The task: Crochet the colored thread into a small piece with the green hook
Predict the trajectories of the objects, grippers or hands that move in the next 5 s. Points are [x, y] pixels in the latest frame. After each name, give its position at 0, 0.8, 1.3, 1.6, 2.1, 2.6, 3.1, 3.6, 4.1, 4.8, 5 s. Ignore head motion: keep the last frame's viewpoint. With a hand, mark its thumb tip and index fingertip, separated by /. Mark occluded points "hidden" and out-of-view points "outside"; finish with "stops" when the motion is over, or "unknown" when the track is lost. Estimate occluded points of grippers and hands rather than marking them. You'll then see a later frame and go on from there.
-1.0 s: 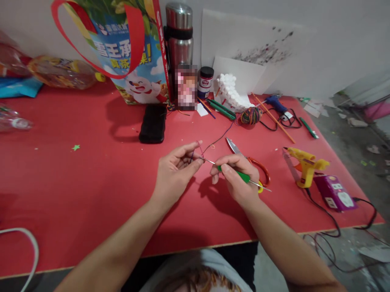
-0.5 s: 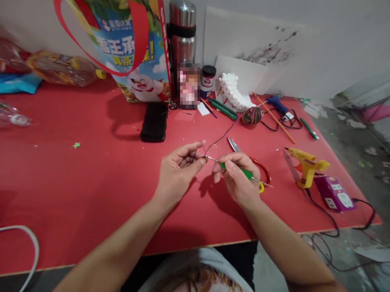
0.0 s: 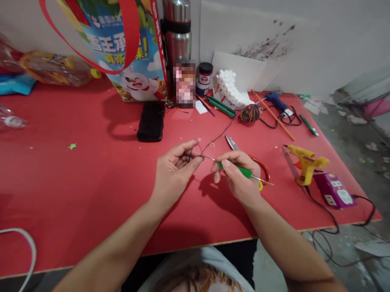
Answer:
green-handled crochet hook: [236, 170] [216, 185] [231, 183] [243, 172] [248, 171] [248, 171] [248, 169] [236, 171] [233, 168] [242, 170] [237, 169]
colored thread with small crochet piece: [202, 157] [204, 159] [199, 157] [203, 162] [206, 167] [206, 170] [208, 173] [210, 168] [209, 165] stops
left hand: [203, 159]/[198, 140] [206, 159]/[200, 143] [201, 160]/[199, 138] [202, 164]/[207, 142] [206, 169]/[213, 148] [204, 171]/[220, 154] [210, 174]/[216, 152] [211, 169]/[213, 148] [211, 168]/[208, 146] [210, 170]/[208, 146] [209, 166]/[206, 145]
right hand: [222, 161]/[219, 161] [204, 175]/[199, 168] [213, 172]/[207, 167] [224, 167]/[220, 165] [227, 166]/[226, 168] [226, 167]/[226, 170] [233, 167]/[230, 167] [226, 166]/[220, 165] [224, 165]/[218, 163] [230, 169]/[224, 164] [227, 164]/[221, 162]

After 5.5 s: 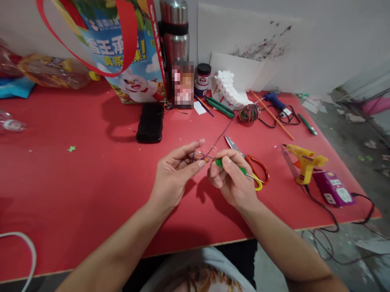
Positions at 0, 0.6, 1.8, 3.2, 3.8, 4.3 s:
green-handled crochet hook: [232, 166] [230, 168] [227, 184] [229, 183] stops
colored thread with small crochet piece: [206, 160] [205, 158] [206, 162] [200, 160] stops
left hand: [209, 165]/[200, 142] [207, 161]/[197, 141] [208, 162]/[198, 140] [203, 161]/[197, 139] stops
right hand: [224, 157]/[219, 157] [221, 159]/[216, 159] [210, 172]/[204, 169] [213, 175]/[205, 172] [215, 174]/[207, 171] [215, 175]/[207, 174]

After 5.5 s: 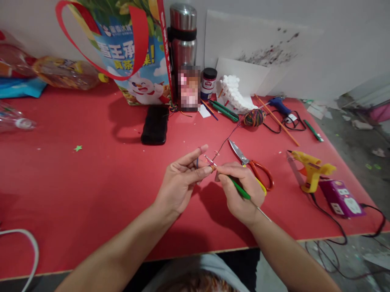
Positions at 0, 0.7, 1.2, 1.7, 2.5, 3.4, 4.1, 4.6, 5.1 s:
green-handled crochet hook: [239, 187] [231, 196] [242, 193] [245, 196] [253, 193] [250, 186] [240, 172] [237, 171] [237, 171]
colored thread with small crochet piece: [213, 168] [214, 170] [207, 168] [202, 173] [203, 179] [205, 193] [214, 174] stops
left hand: [216, 169]/[207, 146] [217, 170]/[207, 145] [209, 170]/[205, 142] [204, 175]/[209, 149] [205, 180]/[213, 156] [206, 196]/[224, 177] [217, 178]/[215, 151] [215, 171]/[212, 150] [217, 173]/[213, 152]
right hand: [219, 177]/[218, 169] [215, 182]/[210, 176] [222, 185]/[216, 180] [222, 191]/[218, 188] [227, 191]/[223, 189] [229, 193]/[224, 193] [231, 168]/[225, 169] [230, 167]/[224, 167] [228, 164]/[225, 167]

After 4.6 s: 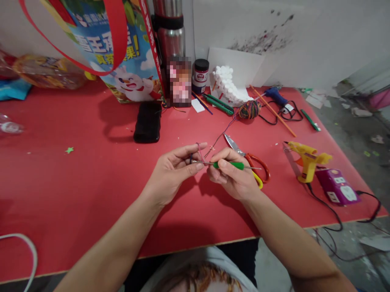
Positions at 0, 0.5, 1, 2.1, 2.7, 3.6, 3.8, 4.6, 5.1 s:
green-handled crochet hook: [229, 165] [229, 165] [228, 163] [223, 151] [244, 150] [230, 156] [229, 156] [228, 170] [227, 170]
colored thread with small crochet piece: [204, 164] [205, 167] [203, 161] [192, 155] [194, 155] [195, 155] [195, 155] [201, 164] [198, 159]
left hand: [206, 166]/[204, 145] [209, 168]/[205, 146] [204, 161]/[201, 143] [192, 156]/[196, 141] [195, 155]/[194, 143] [195, 154]/[195, 142] [195, 155]/[195, 142] [205, 164]/[201, 146] [201, 159]/[195, 137]
right hand: [221, 161]/[216, 161] [219, 158]/[217, 162] [219, 158]/[213, 160] [223, 162]/[221, 128] [242, 140]/[246, 145] [228, 153]/[220, 150] [228, 153]/[220, 151] [211, 167]/[208, 161] [211, 158]/[205, 156]

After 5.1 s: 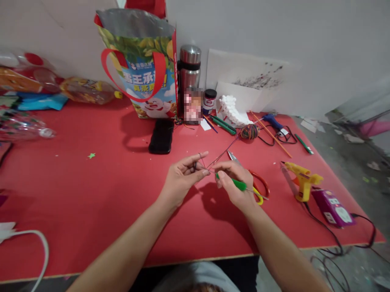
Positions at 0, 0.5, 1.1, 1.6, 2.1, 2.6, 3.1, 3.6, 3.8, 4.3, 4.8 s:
green-handled crochet hook: [232, 182] [235, 183] [226, 182] [230, 184] [225, 188] [232, 176] [237, 177] [238, 178] [239, 178] [241, 180] [237, 172]
left hand: [212, 171]/[207, 153] [211, 171]/[205, 149] [211, 168]/[201, 146] [210, 171]/[202, 146] [213, 172]/[205, 149] [210, 170]/[203, 146] [210, 169]/[203, 146] [207, 169]/[203, 147] [206, 170]/[204, 147] [204, 175]/[209, 154] [210, 179]/[213, 157]
right hand: [219, 171]/[214, 169] [221, 176]/[214, 170] [214, 177]/[211, 169] [216, 179]/[213, 175] [214, 182]/[211, 174] [220, 176]/[221, 168] [228, 177]/[225, 167] [228, 178]/[225, 168] [228, 179]/[225, 169] [231, 181]/[227, 172] [231, 172]/[225, 170]

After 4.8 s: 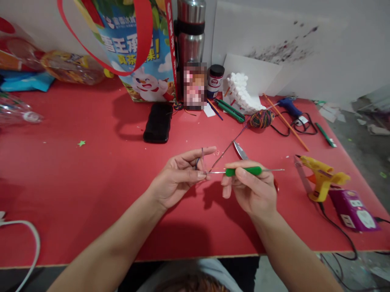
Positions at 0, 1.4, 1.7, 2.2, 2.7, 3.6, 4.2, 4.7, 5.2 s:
green-handled crochet hook: [244, 171] [225, 183] [229, 182] [242, 183] [251, 184] [237, 170] [236, 170] [227, 185] [242, 187]
colored thread with small crochet piece: [207, 175] [209, 166] [202, 167] [197, 172] [199, 188] [209, 169] [208, 164] [210, 166] [203, 170]
left hand: [209, 177]/[214, 150] [211, 164]/[204, 140] [206, 164]/[202, 137] [201, 169]/[207, 143] [204, 189]/[221, 166] [210, 169]/[208, 140] [210, 164]/[206, 141] [211, 165]/[204, 138] [205, 167]/[205, 139]
right hand: [237, 170]/[230, 167] [213, 179]/[213, 165] [218, 180]/[215, 167] [227, 182]/[219, 173] [239, 186]/[231, 180] [231, 167]/[225, 162] [229, 166]/[223, 163] [216, 180]/[215, 165] [223, 183]/[219, 171]

